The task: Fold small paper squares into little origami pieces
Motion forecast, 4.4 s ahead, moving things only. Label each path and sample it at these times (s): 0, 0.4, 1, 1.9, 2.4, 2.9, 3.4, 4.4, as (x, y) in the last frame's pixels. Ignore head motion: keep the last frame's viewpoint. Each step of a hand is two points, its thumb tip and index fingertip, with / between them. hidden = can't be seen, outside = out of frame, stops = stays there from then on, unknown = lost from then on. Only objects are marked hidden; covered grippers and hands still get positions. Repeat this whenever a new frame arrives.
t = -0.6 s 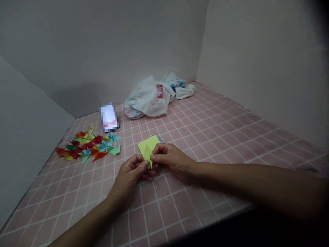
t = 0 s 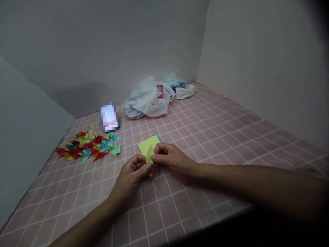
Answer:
left hand: (153, 163)/(149, 163) (154, 163)/(153, 167) (152, 162)/(152, 169) (150, 161)/(150, 168) (149, 161)/(150, 167) (151, 162)/(150, 168) (153, 164)/(152, 170) (153, 164)/(153, 172)

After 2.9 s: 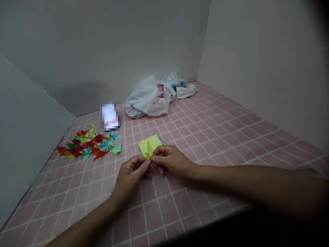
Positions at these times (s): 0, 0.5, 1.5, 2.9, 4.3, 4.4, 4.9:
folded yellow origami paper: (149, 152) (152, 154) (153, 153) (148, 160) (147, 161) (148, 161) (147, 158)
left hand: (152, 161)/(151, 167) (154, 163)/(152, 169) (154, 163)/(153, 171) (149, 161)/(146, 159) (145, 160)/(141, 154) (146, 161)/(141, 153) (146, 161)/(145, 158)

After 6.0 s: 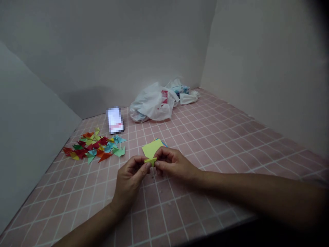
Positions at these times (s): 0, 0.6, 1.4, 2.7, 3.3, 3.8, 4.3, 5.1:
left hand: (149, 164)/(149, 162) (148, 164)/(148, 161) (150, 162)/(148, 166) (153, 164)/(151, 169) (156, 166)/(155, 175) (157, 167)/(156, 175) (151, 163)/(150, 167) (156, 169)/(156, 173)
right hand: (153, 165)/(156, 162) (152, 168)/(155, 167) (154, 163)/(156, 166) (154, 168)/(158, 173) (154, 164)/(163, 172) (154, 164)/(161, 171) (153, 168)/(157, 172) (152, 165)/(158, 168)

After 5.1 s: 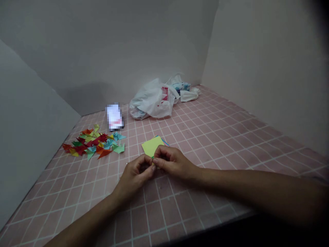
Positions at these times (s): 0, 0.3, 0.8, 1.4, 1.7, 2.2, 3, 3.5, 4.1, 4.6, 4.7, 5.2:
left hand: (156, 166)/(155, 169) (157, 166)/(156, 169) (150, 159)/(150, 164) (149, 158)/(148, 169) (152, 160)/(149, 169) (155, 162)/(154, 171) (152, 161)/(151, 164) (150, 160)/(150, 162) (149, 158)/(148, 158) (150, 159)/(149, 163) (149, 158)/(148, 163) (153, 162)/(151, 168)

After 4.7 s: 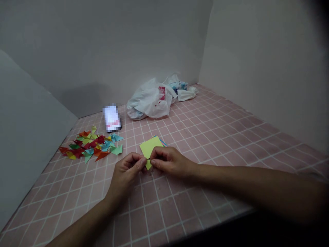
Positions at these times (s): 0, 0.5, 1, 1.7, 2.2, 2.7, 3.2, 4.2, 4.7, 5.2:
folded yellow origami paper: (149, 165) (148, 161) (148, 161) (153, 165) (150, 163) (149, 159) (148, 158) (150, 158) stops
left hand: (146, 159)/(146, 164) (151, 163)/(149, 169) (149, 160)/(150, 168) (154, 167)/(152, 172) (150, 162)/(148, 170) (148, 161)/(149, 168) (147, 160)/(150, 168) (146, 162)/(151, 167) (147, 165)/(147, 160) (147, 166)/(145, 159)

